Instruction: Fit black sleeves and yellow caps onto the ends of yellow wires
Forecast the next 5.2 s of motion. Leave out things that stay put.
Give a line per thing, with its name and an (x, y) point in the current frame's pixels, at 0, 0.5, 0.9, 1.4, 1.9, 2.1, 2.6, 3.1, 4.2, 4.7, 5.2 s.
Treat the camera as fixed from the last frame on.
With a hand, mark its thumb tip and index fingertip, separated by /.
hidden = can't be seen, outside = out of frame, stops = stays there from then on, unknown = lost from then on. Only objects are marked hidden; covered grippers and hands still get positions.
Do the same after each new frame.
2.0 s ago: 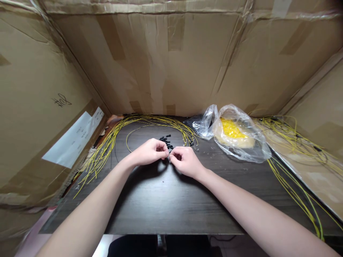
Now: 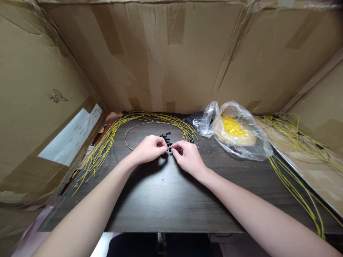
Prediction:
left hand: (167, 149)/(166, 153) (166, 149)/(166, 153) (167, 150)/(166, 153) (167, 150)/(167, 153) (167, 150)/(167, 154) (167, 150)/(167, 153) (166, 149)/(167, 151) (166, 149)/(168, 151) (169, 147)/(173, 144) (169, 147)/(170, 149) (167, 146)/(168, 148)

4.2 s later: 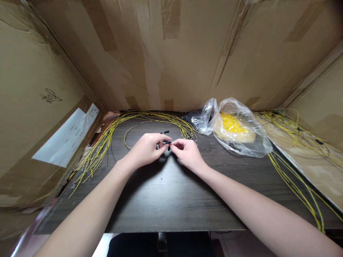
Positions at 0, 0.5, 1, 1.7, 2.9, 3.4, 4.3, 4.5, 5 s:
left hand: (167, 145)/(172, 143) (167, 146)/(168, 148) (165, 145)/(166, 147) (165, 147)/(166, 149) (167, 146)/(167, 150) (167, 147)/(168, 152) (168, 145)/(168, 150) stops

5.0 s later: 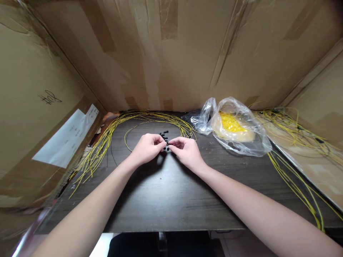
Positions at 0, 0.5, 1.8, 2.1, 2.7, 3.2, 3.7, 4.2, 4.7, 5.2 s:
left hand: (166, 144)/(165, 149) (166, 143)/(164, 147) (169, 144)/(171, 143) (168, 143)/(169, 143) (168, 142)/(171, 141) (168, 142)/(171, 140) (167, 141)/(170, 140) (168, 143)/(170, 142) (167, 142)/(169, 142) (168, 146)/(168, 149)
right hand: (170, 147)/(168, 144) (171, 146)/(169, 143) (172, 143)/(170, 146) (174, 141)/(172, 144) (173, 143)/(173, 144) (175, 142)/(174, 143) (174, 142)/(173, 144) (173, 143)/(173, 145) (175, 142)/(174, 139) (172, 149)/(167, 138)

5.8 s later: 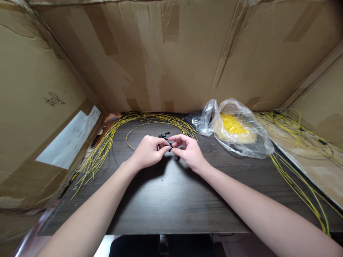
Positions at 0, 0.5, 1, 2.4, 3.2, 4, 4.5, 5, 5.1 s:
thin yellow wire: (140, 126) (139, 126) (139, 126) (138, 126) (138, 126) (138, 125) (141, 125) (150, 123) (156, 126)
left hand: (169, 148)/(169, 151) (167, 147)/(168, 148) (167, 147)/(168, 148) (166, 147)/(166, 148) (166, 148)/(167, 149) (163, 146)/(164, 147) (167, 150)/(170, 150) (168, 141)/(165, 147) (171, 142)/(169, 143)
right hand: (173, 149)/(169, 141) (172, 148)/(167, 144) (171, 148)/(170, 148) (174, 150)/(173, 150) (174, 149)/(175, 151) (176, 147)/(176, 149) (173, 150)/(173, 154) (176, 143)/(176, 146) (176, 142)/(175, 144)

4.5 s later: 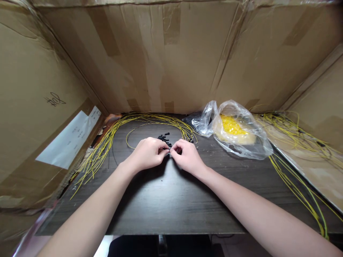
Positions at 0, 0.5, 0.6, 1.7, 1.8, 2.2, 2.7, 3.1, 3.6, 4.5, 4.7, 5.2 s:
thin yellow wire: (141, 126) (150, 124) (156, 126) (146, 117) (143, 117) (142, 117) (158, 123) (162, 126) (163, 127) (166, 130) stops
small black sleeve: (169, 150) (169, 141) (170, 141) (155, 130) (150, 128) (146, 125) (163, 136) (167, 140) (168, 141) (171, 144) stops
left hand: (167, 151)/(170, 150) (168, 142)/(165, 147) (171, 142)/(169, 144) (157, 129)/(157, 130) (152, 127)/(152, 129) (146, 125)/(147, 127) (164, 139)/(165, 141) (168, 143)/(167, 146) (169, 144)/(168, 147) (172, 147)/(172, 152) (174, 148)/(173, 155) (172, 146)/(171, 150)
right hand: (173, 151)/(173, 155) (176, 144)/(175, 146) (176, 143)/(175, 145) (172, 146)/(173, 149) (172, 147)/(173, 149) (178, 147)/(179, 150) (170, 147)/(170, 148) (171, 149)/(172, 148) (171, 149)/(172, 149) (174, 153)/(170, 152) stops

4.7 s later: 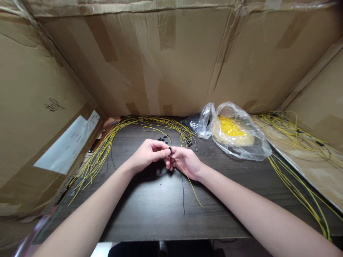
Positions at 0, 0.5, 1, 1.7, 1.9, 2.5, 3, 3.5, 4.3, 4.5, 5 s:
thin yellow wire: (165, 134) (165, 133) (163, 131) (163, 131) (164, 131) (164, 132) (160, 129) (152, 147) (165, 150) (166, 151) (161, 151)
small black sleeve: (170, 148) (169, 146) (167, 143) (167, 143) (167, 143) (167, 143) (162, 137) (146, 131) (164, 143) (165, 144) (157, 136)
left hand: (172, 152)/(172, 159) (170, 149)/(170, 154) (168, 147)/(167, 150) (167, 146)/(167, 149) (168, 146)/(168, 150) (168, 145)/(168, 148) (163, 139)/(164, 140) (148, 132)/(149, 131) (163, 146)/(164, 148) (165, 148)/(166, 149) (159, 138)/(160, 139)
right hand: (173, 157)/(168, 158) (173, 156)/(167, 156) (169, 153)/(169, 153) (167, 155)/(171, 158) (167, 155)/(175, 160) (168, 152)/(176, 162) (167, 155)/(175, 165) (163, 178)/(175, 182) (164, 151)/(164, 157) (165, 152)/(166, 158) (165, 166)/(167, 171)

